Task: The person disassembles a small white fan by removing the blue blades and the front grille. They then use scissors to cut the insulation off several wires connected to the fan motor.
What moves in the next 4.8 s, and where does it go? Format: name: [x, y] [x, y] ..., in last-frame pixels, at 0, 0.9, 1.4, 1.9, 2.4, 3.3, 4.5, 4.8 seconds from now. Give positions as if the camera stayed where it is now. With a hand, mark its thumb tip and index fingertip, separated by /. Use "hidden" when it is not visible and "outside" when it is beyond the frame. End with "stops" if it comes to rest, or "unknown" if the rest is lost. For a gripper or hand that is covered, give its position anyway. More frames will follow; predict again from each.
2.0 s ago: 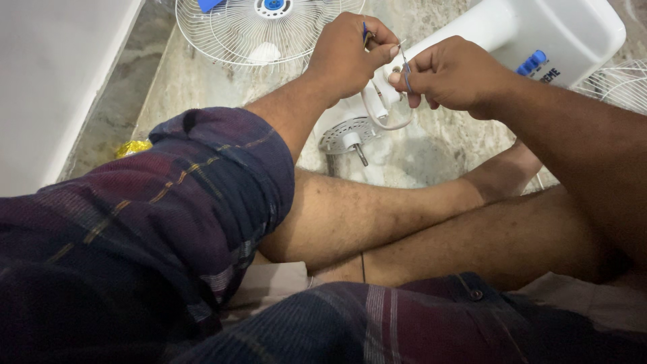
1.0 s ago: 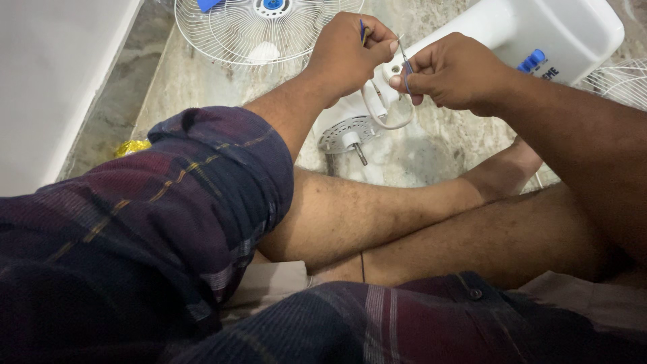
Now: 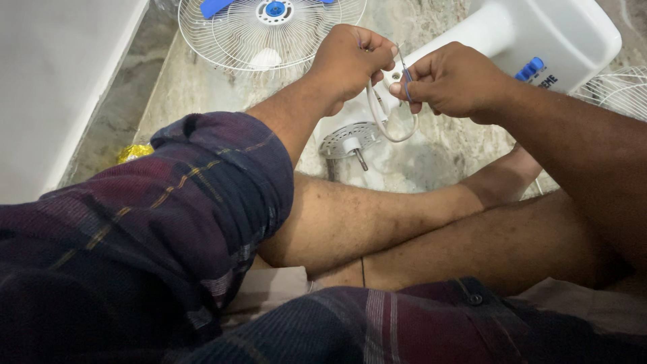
small blue-handled scissors: [405, 74] [406, 74] [406, 75] [407, 73] [407, 74] [405, 77] [411, 89] [413, 87]
left hand: [395, 53]/[393, 60] [391, 56]/[392, 56] [393, 57]/[393, 58] [396, 57]/[394, 58] [398, 60]/[394, 60] [396, 61]/[393, 60] [394, 73]/[396, 79] [396, 71]/[397, 77]
right hand: [391, 92]/[412, 110] [392, 96]/[410, 108] [391, 94]/[409, 106] [391, 93]/[417, 109] [390, 93]/[422, 112] [388, 93]/[413, 112] [401, 114]/[421, 117] [402, 110]/[418, 117]

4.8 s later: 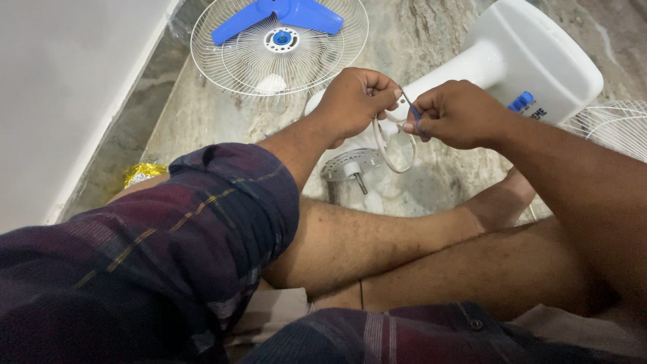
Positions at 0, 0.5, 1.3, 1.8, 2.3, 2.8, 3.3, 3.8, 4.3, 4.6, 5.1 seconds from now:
small blue-handled scissors: [413, 109] [417, 97] [409, 102] [406, 105] [402, 100] [405, 98] [404, 100] [404, 102] [405, 99] [407, 98] [413, 98]
white cable with colored wires: [380, 148] [381, 145] [400, 139] [387, 136] [379, 135] [377, 133] [379, 131] stops
left hand: [397, 94]/[399, 99] [396, 88]/[397, 95] [400, 93]/[396, 82] [390, 86]/[391, 91] [393, 86]/[394, 92] [392, 81]/[391, 88] [391, 85]/[389, 87] [392, 86]/[390, 89] [391, 84]/[390, 86] [392, 82]/[392, 86] [396, 80]/[396, 88]
right hand: [402, 130]/[419, 137] [420, 77]/[415, 106] [399, 111]/[396, 115] [395, 119]/[398, 123] [390, 119]/[402, 126] [392, 118]/[406, 121] [391, 117]/[411, 128] [391, 118]/[410, 130] [390, 116]/[409, 128] [396, 119]/[415, 126] [404, 123]/[421, 120]

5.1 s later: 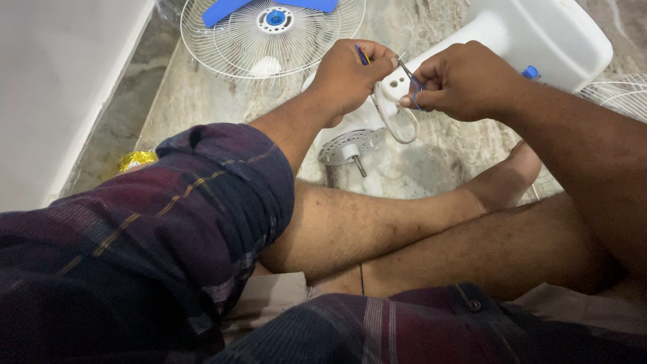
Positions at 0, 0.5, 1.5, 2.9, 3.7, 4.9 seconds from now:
small blue-handled scissors: [413, 81] [413, 79] [411, 78] [412, 79] [415, 79] [422, 71]
white cable with colored wires: [382, 115] [384, 114] [384, 114] [386, 112] [386, 112] [392, 106]
left hand: [395, 63]/[396, 71] [396, 66]/[392, 68] [396, 61]/[395, 64] [400, 62]/[396, 62] [399, 62]/[397, 62] [403, 52]/[404, 55]
right hand: [404, 108]/[421, 104] [402, 106]/[423, 105] [397, 99]/[416, 107] [396, 98]/[421, 111] [401, 102]/[418, 106] [408, 78]/[409, 83]

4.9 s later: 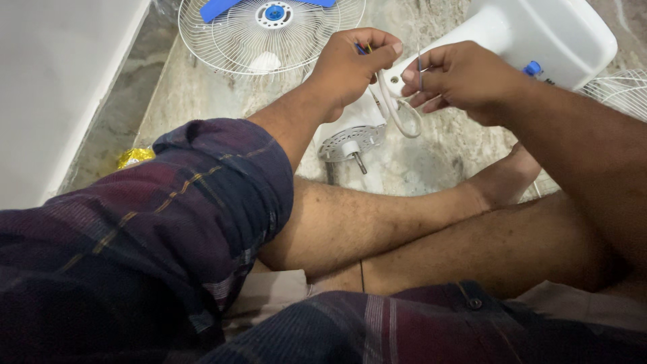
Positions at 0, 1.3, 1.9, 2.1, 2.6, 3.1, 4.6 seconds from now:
small blue-handled scissors: [420, 69] [423, 60] [415, 67] [425, 54] [433, 46] [430, 42] [426, 43]
white cable with colored wires: [389, 104] [412, 87] [391, 96] [390, 104] [383, 112] stops
left hand: [400, 50]/[401, 53] [342, 6]/[347, 10] [394, 48]/[393, 61] [395, 58]/[387, 67] [406, 64]/[399, 79] [401, 80]/[393, 87] [404, 65]/[401, 76]
right hand: [406, 76]/[406, 80] [408, 67]/[405, 73] [400, 76]/[395, 85] [409, 66]/[409, 71] [416, 62]/[422, 55] [413, 61]/[418, 53] [413, 65]/[423, 45]

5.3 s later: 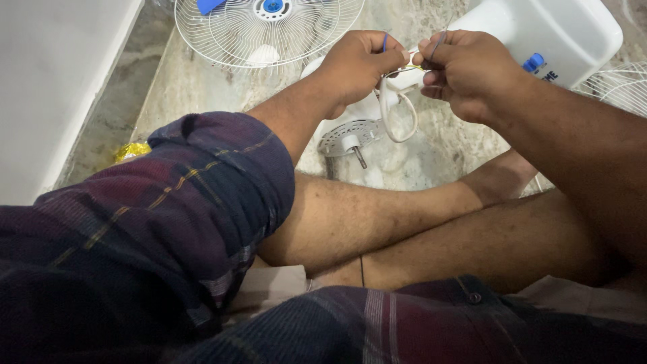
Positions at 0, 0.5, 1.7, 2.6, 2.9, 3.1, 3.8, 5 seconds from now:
small blue-handled scissors: [441, 40] [436, 35] [447, 45] [452, 36] [457, 34] [457, 33] [447, 36] [444, 33]
white cable with colored wires: [383, 107] [383, 107] [407, 106] [398, 102] [405, 98] [408, 95] [394, 90] [404, 98]
left hand: [405, 57]/[401, 68] [407, 58]/[400, 68] [400, 44]/[408, 46] [384, 27]/[378, 35] [414, 49]/[399, 33] [413, 51]/[410, 56] [397, 34]/[404, 54] [405, 43]/[409, 58]
right hand: [422, 46]/[422, 50] [417, 49]/[427, 40] [434, 52]/[428, 59] [434, 46]/[431, 49] [442, 39]/[437, 43] [444, 38]/[437, 43] [428, 41]/[430, 50] [421, 43]/[429, 38]

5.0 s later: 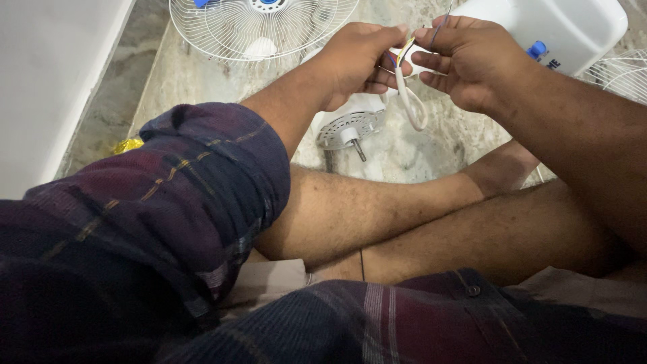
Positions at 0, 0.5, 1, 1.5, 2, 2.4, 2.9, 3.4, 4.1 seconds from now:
small blue-handled scissors: [443, 24] [455, 18] [445, 28] [444, 21] [444, 26] [442, 20] [402, 55] [405, 52] [409, 53]
white cable with colored wires: [402, 91] [402, 79] [389, 82] [391, 84] [395, 81] [391, 84] [375, 83] [375, 83] [371, 88]
left hand: [403, 35]/[407, 50] [401, 33]/[398, 34] [398, 33]/[396, 40] [399, 37]/[398, 43] [402, 31]/[402, 44] [405, 34]/[404, 39] [389, 25]/[384, 33] [392, 27]/[382, 38] [395, 32]/[385, 43]
right hand: [420, 34]/[428, 29] [434, 26]/[444, 23] [421, 44]/[429, 42] [418, 32]/[428, 30] [421, 35]/[429, 33] [420, 29]/[429, 27] [388, 67]/[395, 75] [385, 65]/[396, 80] [392, 76]/[419, 84]

